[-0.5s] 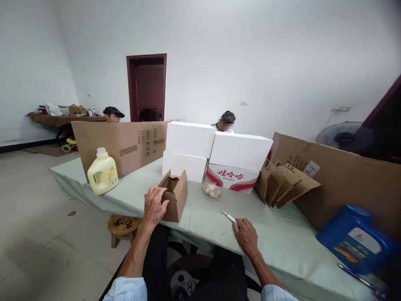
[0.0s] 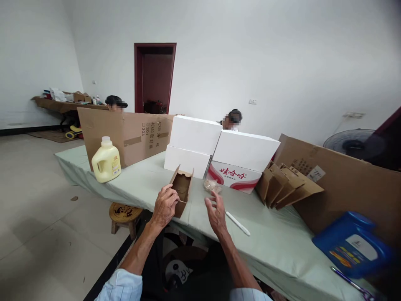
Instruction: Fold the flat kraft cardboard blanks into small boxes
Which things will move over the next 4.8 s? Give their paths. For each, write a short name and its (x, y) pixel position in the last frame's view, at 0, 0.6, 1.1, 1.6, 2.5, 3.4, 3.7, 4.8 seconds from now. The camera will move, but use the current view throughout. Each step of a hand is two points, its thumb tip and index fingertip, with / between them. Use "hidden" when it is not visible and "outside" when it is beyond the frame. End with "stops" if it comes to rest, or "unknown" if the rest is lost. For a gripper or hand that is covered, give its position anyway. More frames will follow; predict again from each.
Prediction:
small brown cardboard box: (180, 191) (182, 200) (188, 201) stops
white utility knife: (236, 222) (236, 222) (236, 222) (236, 222) (236, 222) (232, 215) (219, 202) (208, 196)
strip of clear tape: hidden hidden hidden (186, 221) (190, 189) (187, 190) stops
left hand: (176, 199)/(181, 203) (175, 218)/(156, 192) (168, 210)/(165, 196) (164, 228)/(166, 196) (170, 208)/(171, 181) (169, 212)/(172, 192) (170, 214)/(173, 195) (170, 216)/(174, 196)
right hand: (208, 199)/(210, 192) (202, 189)/(197, 190) (206, 214)/(207, 205) (200, 223)/(202, 211) (205, 189)/(208, 206) (236, 219)/(234, 222) (218, 203)/(217, 206) (208, 195)/(215, 200)

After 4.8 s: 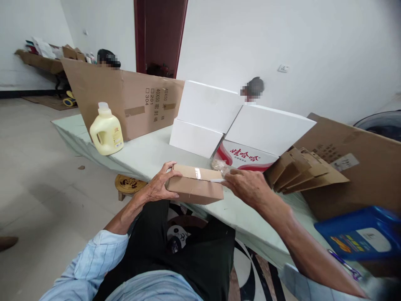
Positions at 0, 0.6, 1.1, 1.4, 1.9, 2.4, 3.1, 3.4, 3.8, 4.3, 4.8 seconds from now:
white utility knife: (222, 180) (234, 199) (262, 207) stops
left hand: (177, 196)/(182, 177) (178, 198)/(183, 173) (180, 188)/(184, 171) (189, 184)/(194, 176) (196, 177)/(198, 181) (198, 178)/(194, 183) (198, 170)/(193, 171) (198, 172)/(194, 173) (197, 179)/(195, 178) (197, 183)/(196, 180) (195, 184)/(197, 180)
right hand: (221, 179)/(228, 184) (237, 196)/(236, 197) (209, 180)/(205, 180) (208, 179)/(204, 181) (204, 177)/(200, 181) (204, 178)/(200, 181) (206, 184)/(201, 186) (204, 186)/(202, 189) (203, 190)/(203, 194) stops

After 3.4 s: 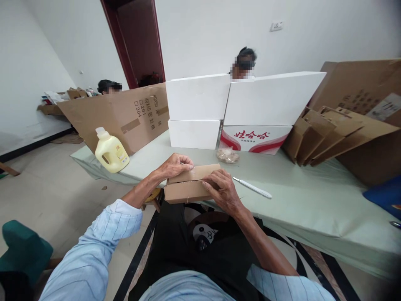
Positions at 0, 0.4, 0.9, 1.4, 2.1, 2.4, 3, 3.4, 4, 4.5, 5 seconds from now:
small brown cardboard box: (192, 185) (192, 186) (192, 186) (192, 186) (197, 186) (196, 188) (197, 186) (196, 187) (196, 186) (195, 188) (193, 194)
left hand: (193, 168)/(191, 170) (195, 175)/(194, 175) (196, 179)/(196, 176) (195, 180)/(197, 176) (197, 181)/(198, 176) (196, 181)/(197, 176) (197, 181)/(196, 174) (196, 181)/(197, 166) (195, 182)/(194, 183) (194, 178)/(193, 184) (191, 170)/(188, 174)
right hand: (204, 181)/(203, 184) (203, 185)/(204, 189) (203, 186)/(205, 189) (204, 186)/(205, 190) (213, 186)/(209, 176) (212, 184)/(206, 176) (211, 181)/(200, 169) (209, 181)/(201, 168) (209, 181)/(203, 175) (210, 183)/(202, 172) (212, 189)/(203, 176)

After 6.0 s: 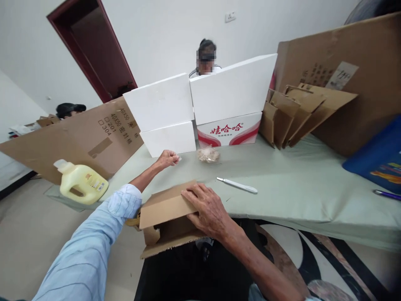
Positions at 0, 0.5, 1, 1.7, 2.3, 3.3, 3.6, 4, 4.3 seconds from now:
small brown cardboard box: (172, 219) (178, 213) (179, 210) (177, 217) (172, 204) (170, 207) (173, 206) (176, 203) (178, 203)
strip of clear tape: (179, 158) (212, 151) (213, 153) hidden hidden hidden hidden hidden hidden
left hand: (181, 157)/(177, 161) (209, 151)/(210, 153) (212, 156)/(211, 157) (204, 151)/(208, 145) (148, 214)/(158, 202) (147, 241)/(148, 205) (151, 239)/(152, 202) (155, 234)/(150, 201) (155, 237)/(150, 202)
right hand: (192, 209)/(181, 197) (192, 216)/(185, 199) (191, 216)/(185, 198) (196, 208)/(185, 194) (185, 184)/(186, 187) (180, 189)/(196, 182) (184, 186)/(192, 169) (199, 197)/(203, 167) unknown

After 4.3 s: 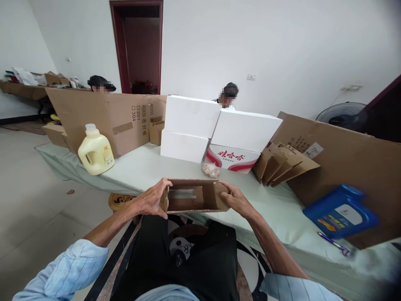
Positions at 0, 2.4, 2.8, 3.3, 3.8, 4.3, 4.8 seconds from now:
small brown cardboard box: (195, 196) (188, 231) (190, 237) (228, 242) (223, 208) (213, 220) (228, 233)

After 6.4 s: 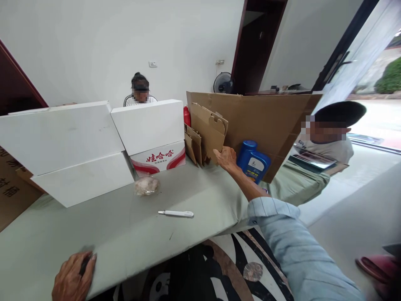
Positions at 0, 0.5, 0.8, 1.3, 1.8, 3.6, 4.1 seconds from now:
small brown cardboard box: (209, 132) (202, 137) (199, 140) (194, 144) (194, 144) hidden hidden
small brown cardboard box: (28, 177) (28, 177) (28, 177) (28, 177) (28, 177) (39, 179) (28, 183)
left hand: (93, 258)/(91, 253) (93, 254)/(92, 253) (92, 251)/(92, 252) (93, 251)/(94, 250) (93, 252)/(95, 251) (46, 171)/(41, 163) (19, 184)/(25, 185)

